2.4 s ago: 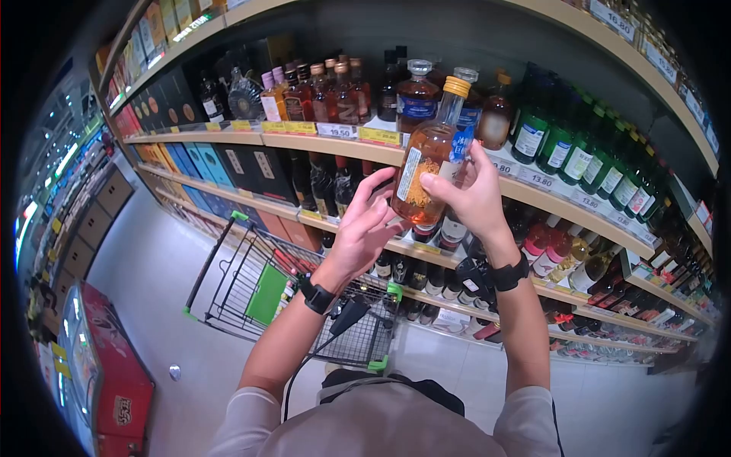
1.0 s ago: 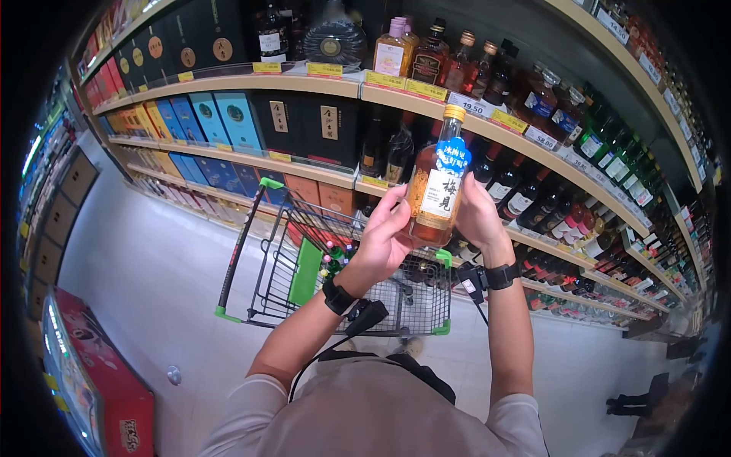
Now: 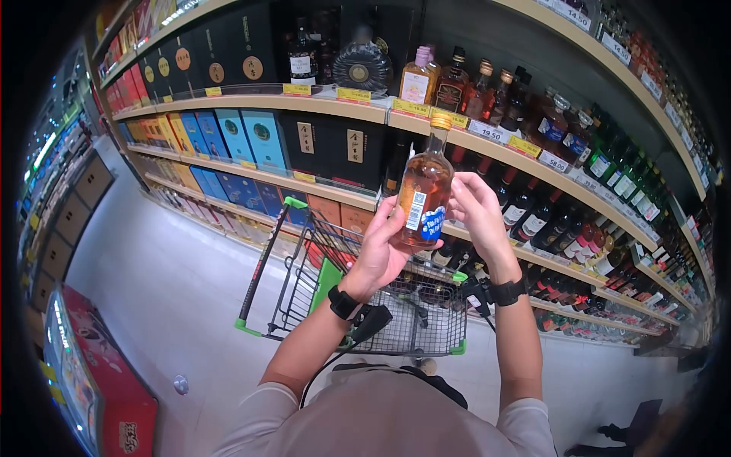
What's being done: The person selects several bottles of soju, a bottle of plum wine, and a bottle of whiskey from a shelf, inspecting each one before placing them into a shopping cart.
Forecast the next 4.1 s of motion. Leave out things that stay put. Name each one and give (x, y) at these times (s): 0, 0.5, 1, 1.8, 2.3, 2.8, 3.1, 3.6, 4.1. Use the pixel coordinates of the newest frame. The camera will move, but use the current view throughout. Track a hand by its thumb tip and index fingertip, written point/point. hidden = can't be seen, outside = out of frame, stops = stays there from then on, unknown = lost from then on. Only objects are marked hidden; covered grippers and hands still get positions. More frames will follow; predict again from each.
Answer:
amber plum wine bottle with gold cap: (425, 189) (420, 209) (423, 227) (426, 234) (417, 244) (411, 270) (405, 289) (388, 298) (372, 306)
left hand: (392, 202)/(417, 196) (389, 209)/(435, 217) (396, 204)/(431, 210) (407, 257)/(415, 244) (414, 277)/(386, 254) (414, 300)/(402, 269) (407, 313)/(392, 285) (343, 307)/(339, 299) (324, 325)/(322, 321)
right hand: (455, 181)/(448, 180) (470, 185)/(465, 170) (428, 237)/(441, 208) (440, 195)/(436, 181) (433, 199)/(439, 203) (413, 241)/(420, 239) (414, 272)/(424, 271) (390, 297)/(397, 292) (372, 306)/(375, 301)

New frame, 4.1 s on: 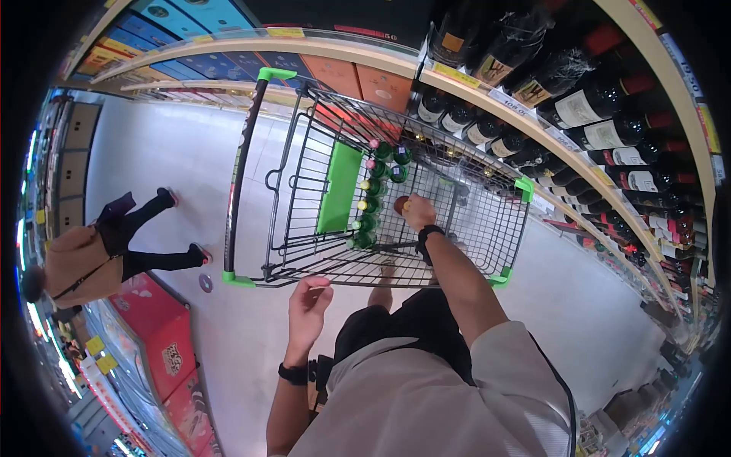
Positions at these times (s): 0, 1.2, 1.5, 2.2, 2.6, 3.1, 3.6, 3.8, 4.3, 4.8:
left hand: (330, 290)/(327, 284) (344, 286)/(339, 279) (361, 279)/(360, 271) (411, 275)/(411, 259) (490, 283)/(493, 273) (565, 317)/(565, 312) (636, 304)/(639, 300) (644, 297)/(645, 284) (666, 297)/(666, 283) (703, 295)/(708, 270)
right hand: (403, 210)/(409, 202) (435, 228)/(436, 228) (475, 249)/(474, 242) (572, 258)/(571, 252) (663, 261)/(658, 254) unknown

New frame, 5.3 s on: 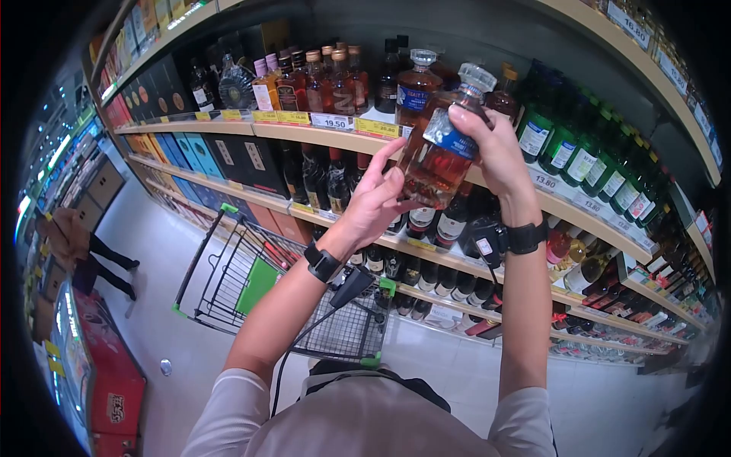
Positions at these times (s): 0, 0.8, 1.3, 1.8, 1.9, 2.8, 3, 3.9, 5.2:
whiskey bottle with blue label and clear stopper: (445, 143) (287, 189) (234, 197) (225, 212) (223, 213) (205, 219) (205, 220) (211, 208) (196, 222)
left hand: (396, 168)/(408, 144) (255, 211)/(278, 189) (206, 207)/(231, 197) (203, 201)/(226, 207) (203, 201)/(226, 208) (200, 209)/(207, 224) (197, 208)/(210, 222) (186, 231)/(210, 212) (170, 235)/(206, 231)
right hand: (453, 110)/(446, 114) (284, 135)/(280, 146) (220, 161)/(235, 157) (219, 170)/(224, 175) (212, 176)/(220, 177) (187, 214)/(205, 189) (185, 216)/(205, 188) (211, 201)/(228, 181) (184, 214)/(202, 193)

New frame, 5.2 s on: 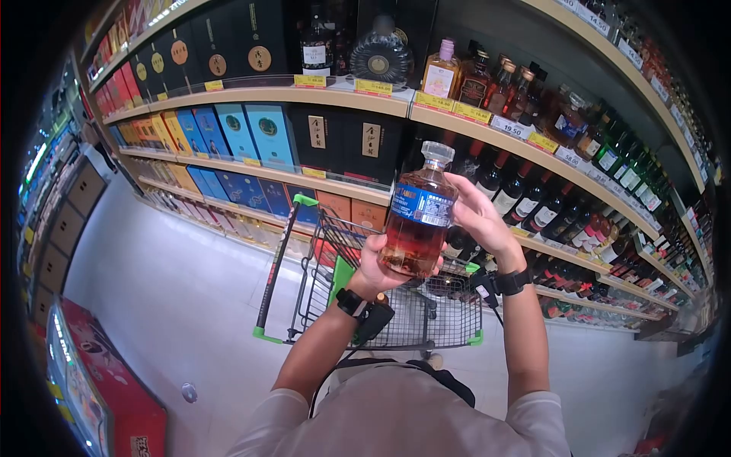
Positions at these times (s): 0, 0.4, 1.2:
whiskey bottle with blue label and clear stopper: (419, 215) (422, 214) (428, 234)
left hand: (380, 233)/(435, 226) (377, 221)/(419, 213) (390, 237)/(424, 243)
right hand: (454, 203)/(437, 177) (421, 243)/(424, 180) (460, 208)/(444, 184)

